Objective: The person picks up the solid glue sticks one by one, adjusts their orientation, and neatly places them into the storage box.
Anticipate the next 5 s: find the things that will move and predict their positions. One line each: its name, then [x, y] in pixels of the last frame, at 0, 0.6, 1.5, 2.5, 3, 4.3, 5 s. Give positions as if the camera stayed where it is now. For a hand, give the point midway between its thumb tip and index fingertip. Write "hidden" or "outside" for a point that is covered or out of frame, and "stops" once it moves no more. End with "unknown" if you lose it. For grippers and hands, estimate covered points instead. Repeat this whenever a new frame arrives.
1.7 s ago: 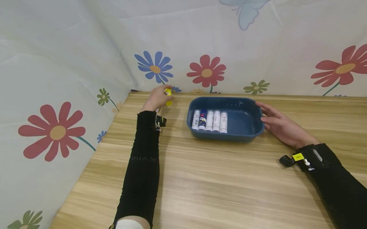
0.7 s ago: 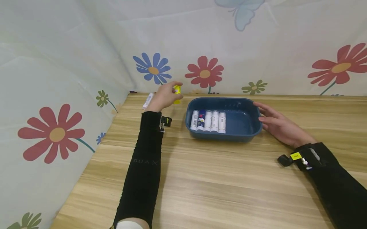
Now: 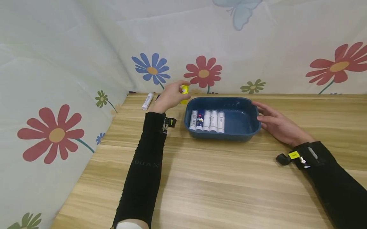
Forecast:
yellow glue stick: [185, 94] [197, 97] [221, 104] [228, 114] [227, 122] [230, 125] [230, 124]
left hand: [194, 91] [206, 94] [229, 102] [237, 113] [236, 122] [236, 126] [236, 125]

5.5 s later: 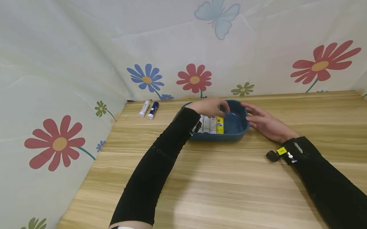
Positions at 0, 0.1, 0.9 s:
left hand: [228, 116] [228, 112] [199, 85]

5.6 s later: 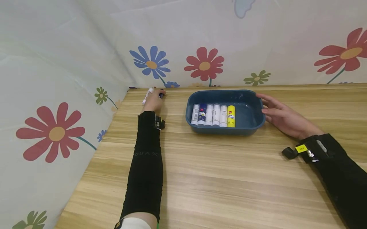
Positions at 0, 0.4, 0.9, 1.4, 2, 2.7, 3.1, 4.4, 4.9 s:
dark blue glue stick with white base: [161, 98] [161, 97] [162, 97] [163, 98] [165, 98] [166, 98] [167, 98] [171, 96] [175, 92]
left hand: [166, 96] [165, 94] [167, 92] [169, 93] [172, 94] [175, 94] [176, 94] [179, 93] [183, 90]

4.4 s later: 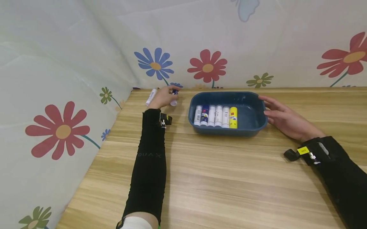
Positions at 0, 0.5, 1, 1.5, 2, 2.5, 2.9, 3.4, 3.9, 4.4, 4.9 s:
dark blue glue stick with white base: [174, 97] [178, 93] [182, 92] [186, 91] [190, 91] [191, 90] [195, 88] [201, 87] [205, 87] [211, 88] [214, 89]
left hand: [183, 94] [186, 91] [191, 91] [194, 90] [199, 89] [201, 88] [205, 87] [211, 86] [215, 87] [220, 87] [223, 88]

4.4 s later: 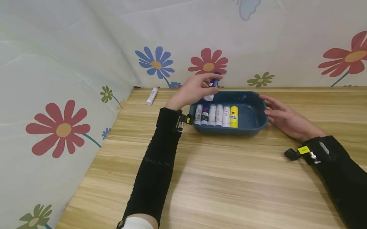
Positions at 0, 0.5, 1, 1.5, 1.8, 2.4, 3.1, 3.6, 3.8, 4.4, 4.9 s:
dark blue glue stick with white base: [212, 87] [215, 88] [217, 89] [222, 92] [225, 95] [233, 99] [244, 104] [245, 108] [243, 112] [243, 116] [242, 119]
left hand: [221, 86] [223, 87] [225, 88] [231, 93] [233, 95] [243, 100] [254, 102] [255, 108] [254, 109] [256, 113] [252, 116]

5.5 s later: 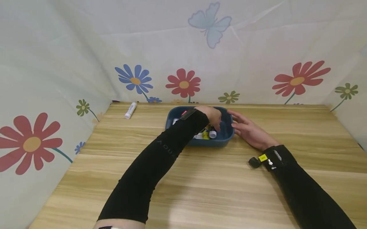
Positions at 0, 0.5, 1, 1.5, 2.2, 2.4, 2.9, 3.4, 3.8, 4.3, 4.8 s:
left hand: [219, 128] [220, 130] [220, 132] [221, 129] [222, 108] [219, 104] [207, 99] [197, 98] [188, 94] [167, 89] [147, 90]

